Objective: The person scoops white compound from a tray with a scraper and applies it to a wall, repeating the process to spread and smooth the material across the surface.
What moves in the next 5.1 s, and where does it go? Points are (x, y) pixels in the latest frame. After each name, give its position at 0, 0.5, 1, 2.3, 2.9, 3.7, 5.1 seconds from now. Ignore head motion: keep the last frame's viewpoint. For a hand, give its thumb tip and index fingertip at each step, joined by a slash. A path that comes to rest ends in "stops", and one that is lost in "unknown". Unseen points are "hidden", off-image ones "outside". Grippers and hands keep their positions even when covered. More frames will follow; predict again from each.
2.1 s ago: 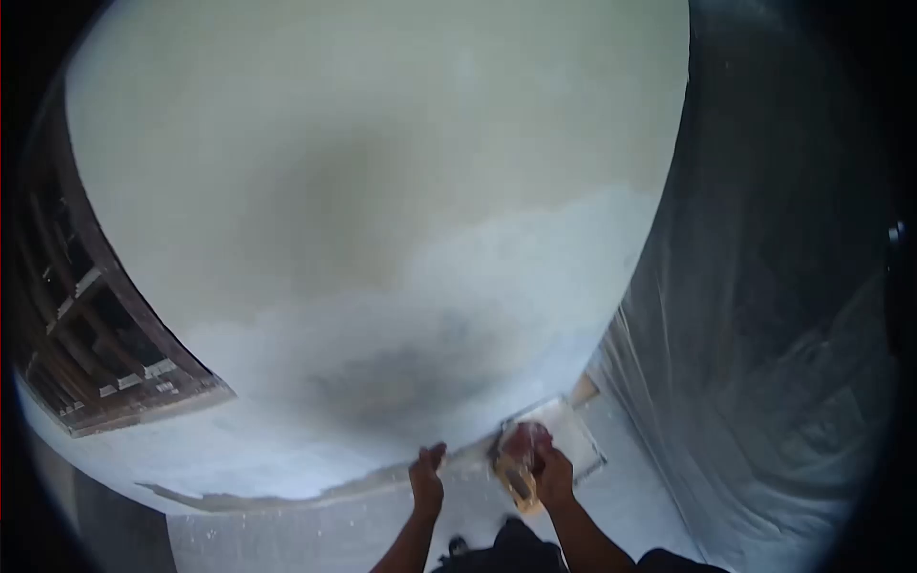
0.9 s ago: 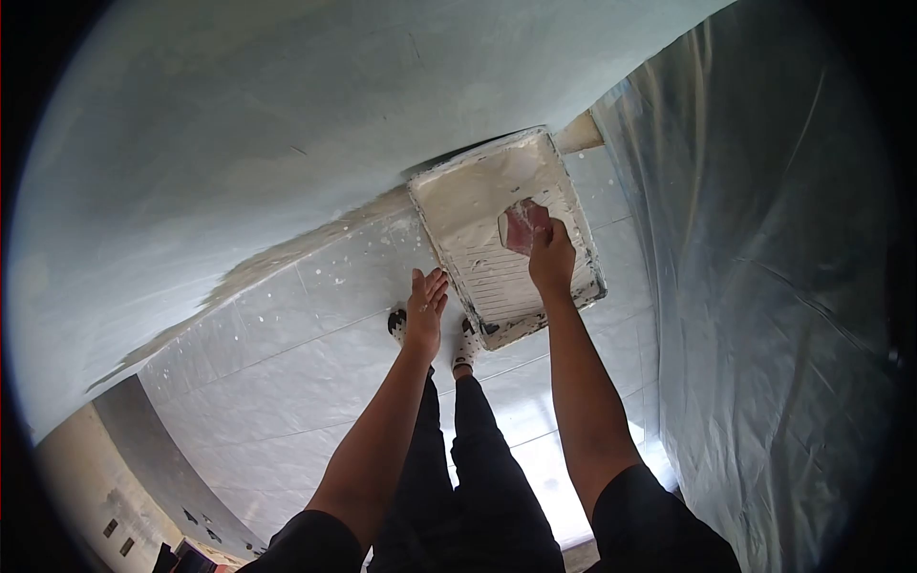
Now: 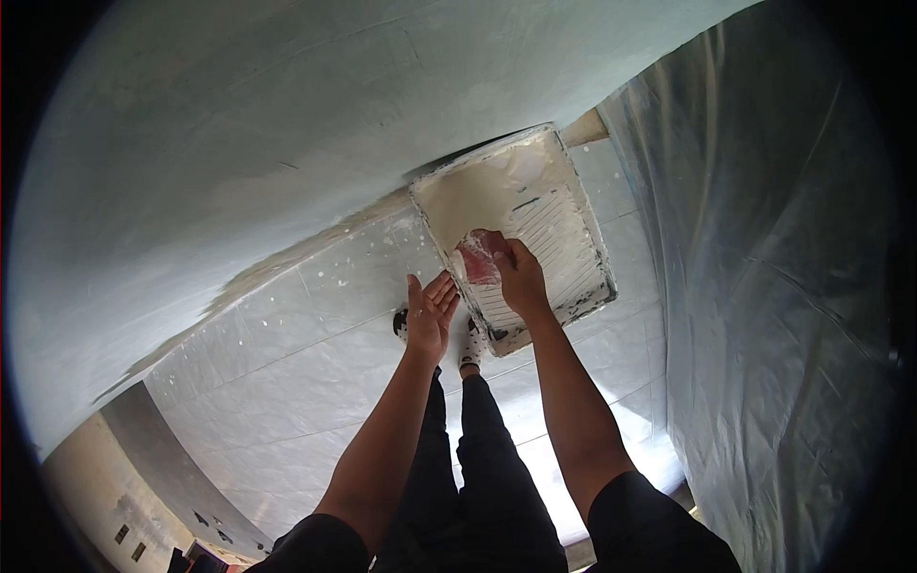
red plastic scraper: (479, 256) (484, 250) (499, 181) (470, 182) (470, 188) (487, 179) (509, 176)
right hand: (499, 254)/(498, 244) (509, 235)/(510, 229) (517, 202)/(500, 194) (486, 209)/(468, 199) (484, 213)/(471, 206) (509, 200)/(493, 194) (528, 195)/(510, 182)

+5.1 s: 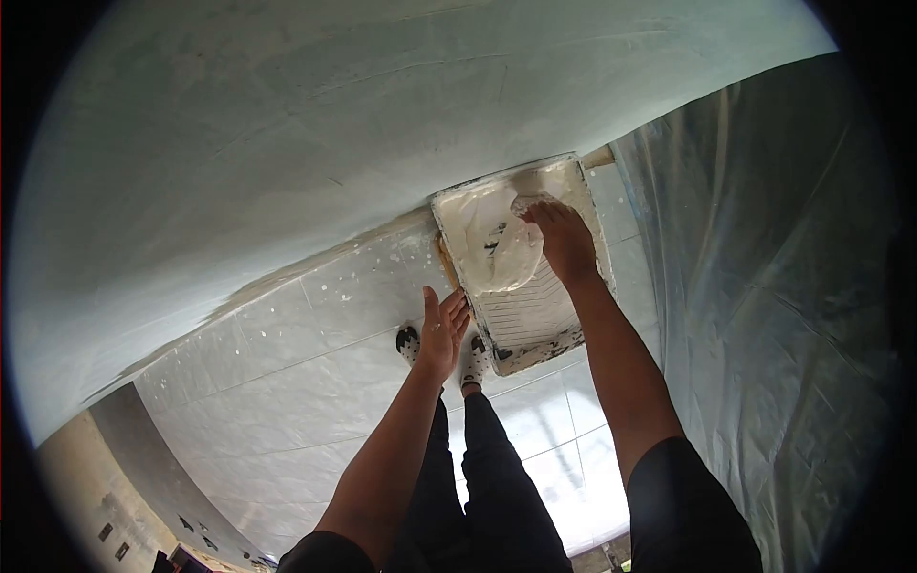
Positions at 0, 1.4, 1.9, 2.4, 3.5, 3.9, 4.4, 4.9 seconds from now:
red plastic scraper: (532, 203) (476, 305) (518, 327) (487, 341) (510, 317) (496, 295) (516, 299) (521, 316)
right hand: (548, 223)/(532, 209) (463, 338)/(472, 313) (530, 343)/(534, 324) (477, 355)/(480, 340) (521, 327)/(524, 322) (502, 284)/(508, 290) (533, 299)/(525, 293) (534, 317)/(530, 304)

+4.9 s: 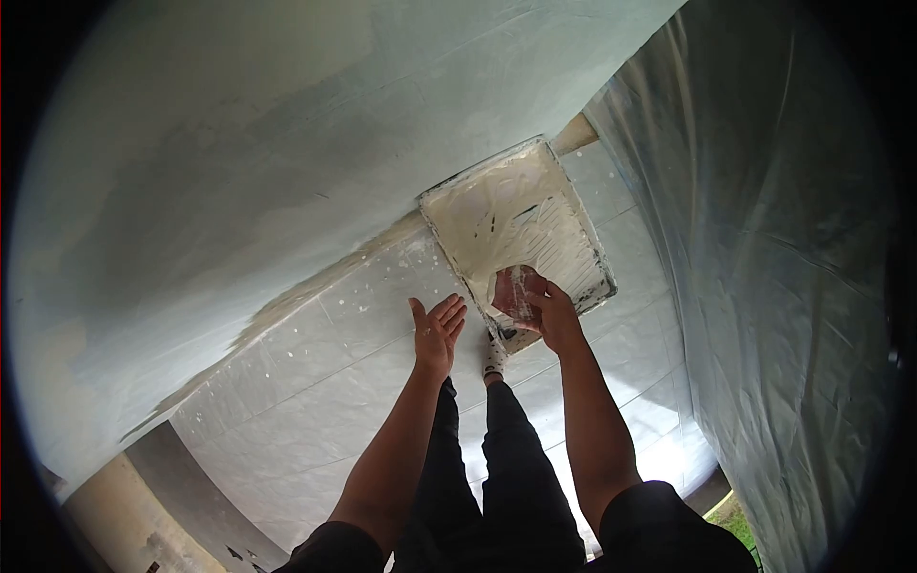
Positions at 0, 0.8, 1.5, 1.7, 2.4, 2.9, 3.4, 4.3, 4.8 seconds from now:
left hand: (408, 299)/(456, 297) (400, 319)/(452, 310) unknown
right hand: (529, 293)/(525, 283) (563, 289)/(532, 281) unknown

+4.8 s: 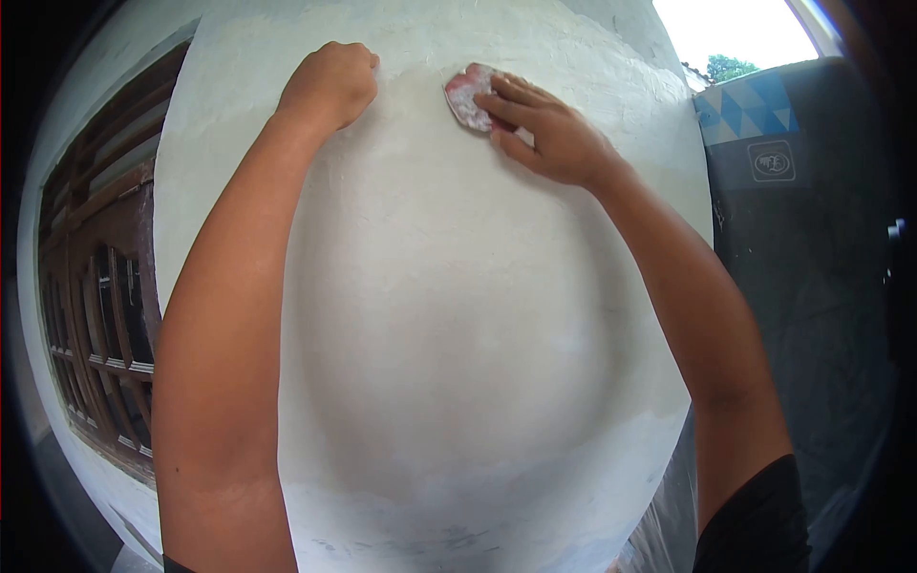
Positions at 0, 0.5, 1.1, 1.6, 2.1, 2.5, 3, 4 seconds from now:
red plastic scraper: (477, 99) (464, 93) (509, 137) (517, 111) (517, 123) (511, 150) (502, 143) (507, 121)
right hand: (499, 130)/(483, 98) (486, 125)/(470, 92) (536, 174)/(517, 137) (540, 148)/(526, 108) (541, 162)/(519, 124) (544, 181)/(524, 144) (528, 179)/(511, 138) (532, 158)/(519, 121)

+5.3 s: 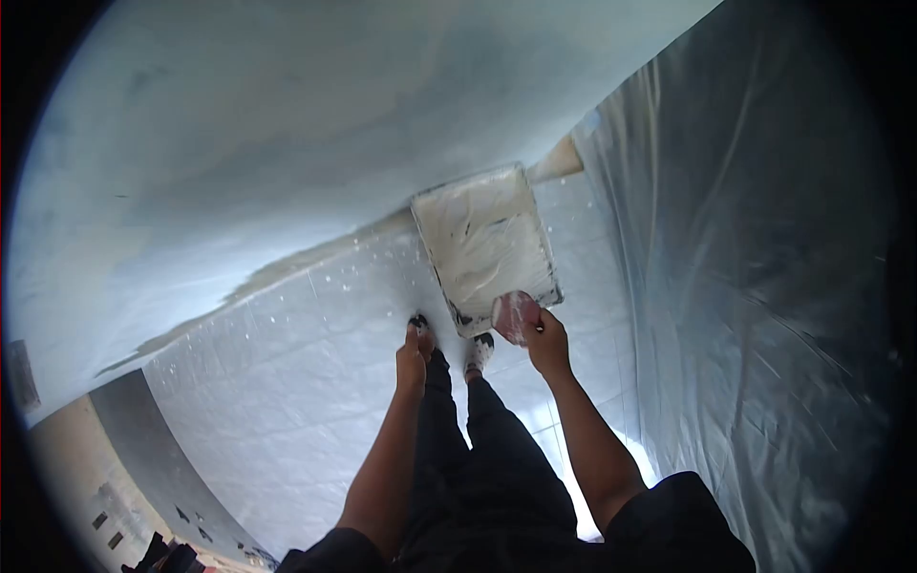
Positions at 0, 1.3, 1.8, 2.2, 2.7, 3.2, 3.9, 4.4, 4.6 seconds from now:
red plastic scraper: (516, 317) (470, 285) (489, 281) (486, 286) (498, 298) (529, 302) hidden hidden hidden
left hand: (410, 326)/(430, 335) (416, 280)/(440, 289) (409, 288)/(429, 292) (402, 296)/(423, 297) (384, 321)/(414, 318) (293, 345)/(371, 320) unknown
right hand: (525, 323)/(527, 315) (482, 282)/(474, 280) (504, 283)/(494, 272) (513, 272)/(492, 273) (531, 285)/(502, 280) (596, 303)/(549, 275) unknown

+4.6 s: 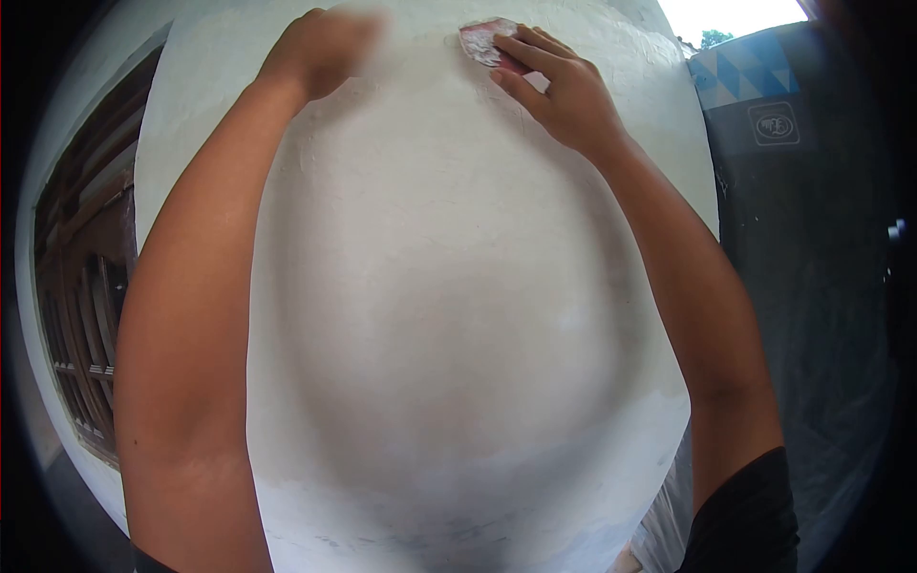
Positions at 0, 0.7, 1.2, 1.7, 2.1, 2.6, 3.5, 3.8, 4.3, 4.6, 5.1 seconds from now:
red plastic scraper: (493, 46) (503, 77) (515, 59) (499, 48) (502, 44) (496, 59) (487, 52) (508, 49) (486, 46) (521, 76) (496, 62)
left hand: (385, 15)/(359, 45) (377, 21)/(332, 63) (375, 22)/(334, 63) (377, 21)/(337, 63) (376, 24)/(337, 67) (372, 28)/(338, 67) (375, 25)/(333, 57) (381, 27)/(334, 57) (374, 29)/(336, 65) (381, 28)/(337, 61) (379, 29)/(334, 57)
right hand: (500, 74)/(503, 42) (518, 107)/(513, 75) (522, 95)/(523, 61) (515, 83)/(513, 48) (516, 77)/(516, 44) (511, 91)/(509, 52) (504, 81)/(500, 46) (523, 80)/(520, 43) (504, 79)/(499, 41) (539, 113)/(533, 75) (514, 97)/(512, 59)

